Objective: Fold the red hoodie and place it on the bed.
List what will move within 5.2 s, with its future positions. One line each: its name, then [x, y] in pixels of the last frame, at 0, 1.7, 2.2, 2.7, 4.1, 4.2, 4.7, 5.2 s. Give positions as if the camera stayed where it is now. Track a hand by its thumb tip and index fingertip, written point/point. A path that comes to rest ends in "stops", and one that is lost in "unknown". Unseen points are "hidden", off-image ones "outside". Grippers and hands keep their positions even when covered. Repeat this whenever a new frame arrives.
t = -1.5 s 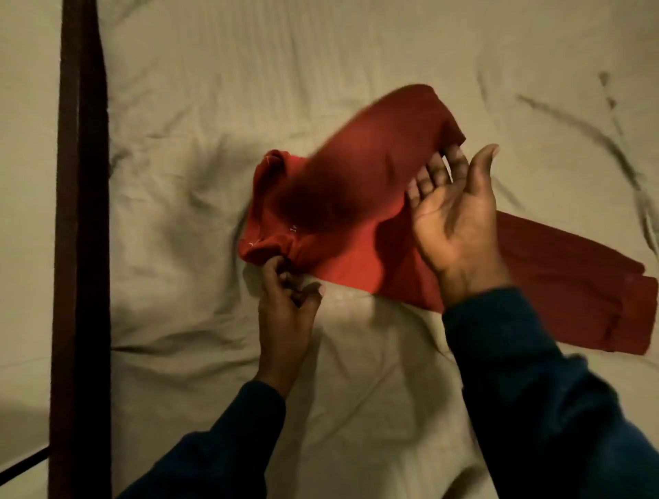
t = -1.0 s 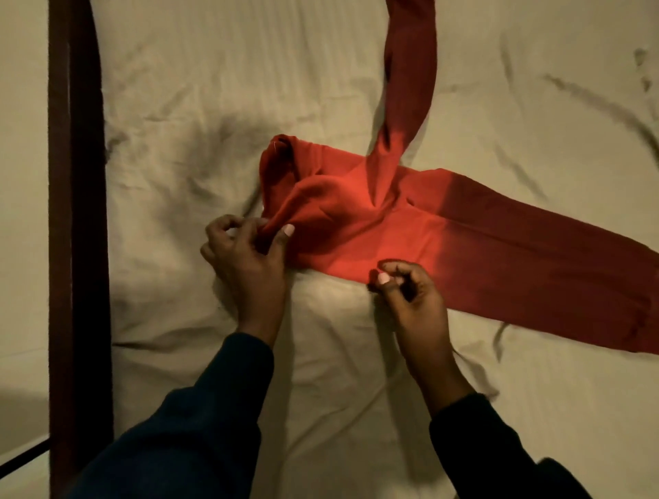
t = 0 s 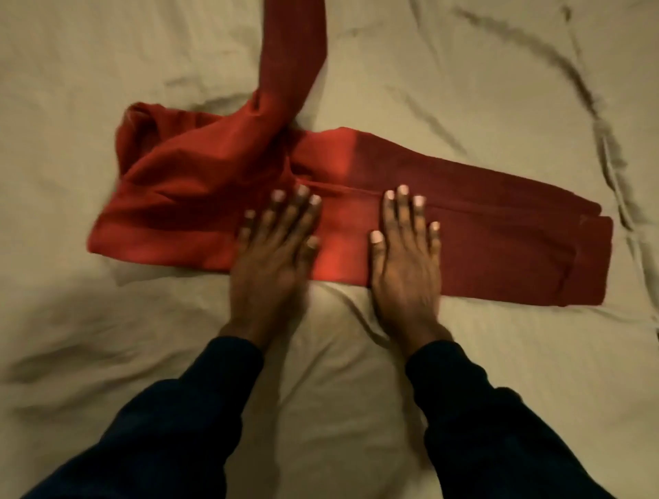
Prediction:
red sweatshirt: [345, 206] [337, 205] [350, 203] [367, 200] [369, 215] [367, 216] [373, 214] [375, 218]
right hand: [380, 234]/[394, 195] outside unknown

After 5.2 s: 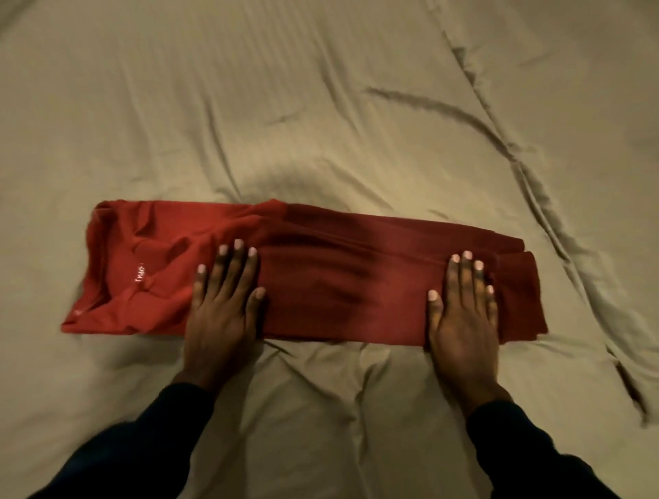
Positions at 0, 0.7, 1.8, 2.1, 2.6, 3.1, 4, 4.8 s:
red sweatshirt: [304, 273] [302, 275] [223, 262] [233, 268] [239, 264] [230, 266] [296, 296] [198, 282]
left hand: [258, 290]/[250, 252] [270, 280]/[261, 241] [300, 254]/[282, 251] [266, 240]/[257, 238] [252, 236]/[243, 231] [270, 243]/[262, 211] [316, 271]/[339, 254] [149, 254]/[131, 242]
right hand: [437, 294]/[460, 260] [414, 283]/[428, 250] [248, 326]/[265, 281] [341, 274]/[340, 239] [330, 271]/[355, 232] [339, 290]/[373, 249] [368, 302]/[380, 271] [207, 266]/[226, 224]

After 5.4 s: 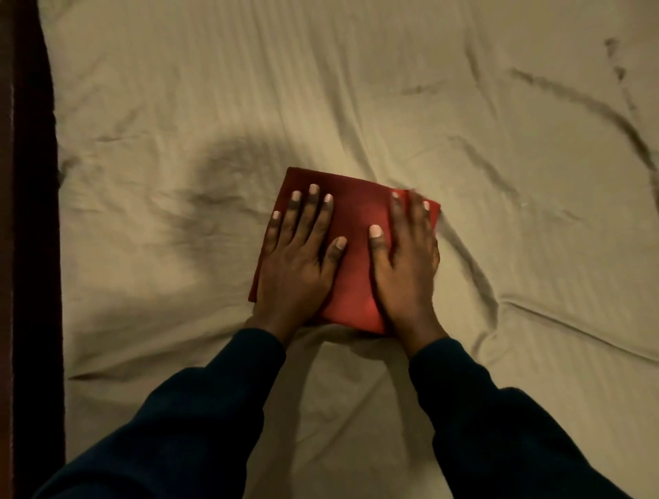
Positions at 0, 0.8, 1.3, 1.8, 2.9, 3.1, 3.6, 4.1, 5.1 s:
red sweatshirt: [348, 250] [373, 273] [381, 351] [368, 336] outside outside outside outside outside
left hand: [339, 238]/[326, 196] [314, 252]/[346, 255] [316, 298]/[294, 308] [309, 282]/[281, 283] outside outside outside outside outside
right hand: [381, 226]/[403, 195] [390, 373]/[350, 341] [442, 300]/[437, 285] [419, 266]/[424, 270] outside outside outside outside unknown

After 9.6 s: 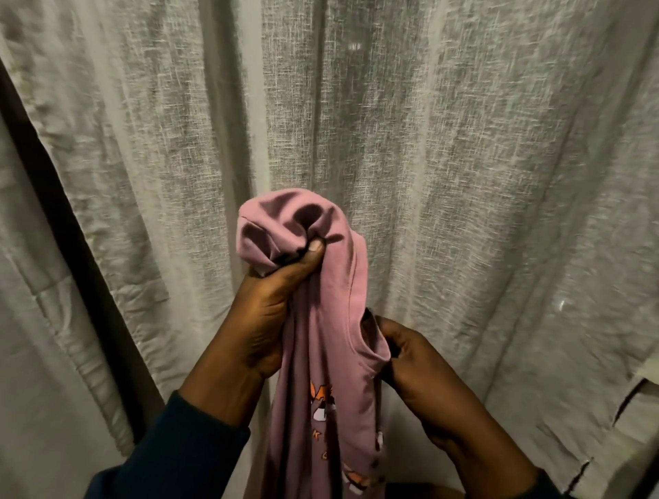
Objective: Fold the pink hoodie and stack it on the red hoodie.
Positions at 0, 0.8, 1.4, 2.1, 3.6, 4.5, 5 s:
pink printed sweatshirt: [324, 360] [348, 344] [363, 207] [366, 181] hidden hidden hidden
left hand: [325, 253]/[333, 232] [279, 216]/[304, 200] [250, 31]/[252, 46] outside unknown
right hand: [346, 345]/[337, 322] [402, 264]/[411, 252] [501, 96]/[480, 99] [453, 56]/[450, 32] outside unknown

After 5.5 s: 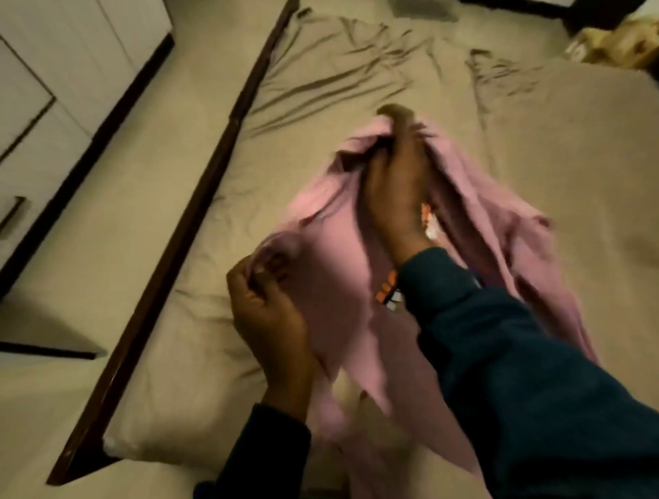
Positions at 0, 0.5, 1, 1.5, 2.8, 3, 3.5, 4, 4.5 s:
pink printed sweatshirt: [396, 303] [327, 286] [330, 288] [330, 291] [359, 297] [361, 306] [364, 302] [355, 297] [356, 293]
left hand: [261, 266]/[261, 253] [281, 345]/[282, 336] [317, 401]/[320, 391] [292, 422]/[288, 426] [361, 368]/[361, 363] [360, 389]/[364, 391] [416, 314]/[392, 277] [417, 330]/[388, 273] [417, 329]/[391, 273]
right hand: [381, 147]/[373, 116] [318, 338]/[313, 329] [337, 387]/[342, 388] [300, 487]/[295, 493] [467, 368]/[467, 370] [470, 389]/[471, 393] [449, 306]/[448, 299] [435, 257]/[441, 253] [434, 252]/[433, 252]

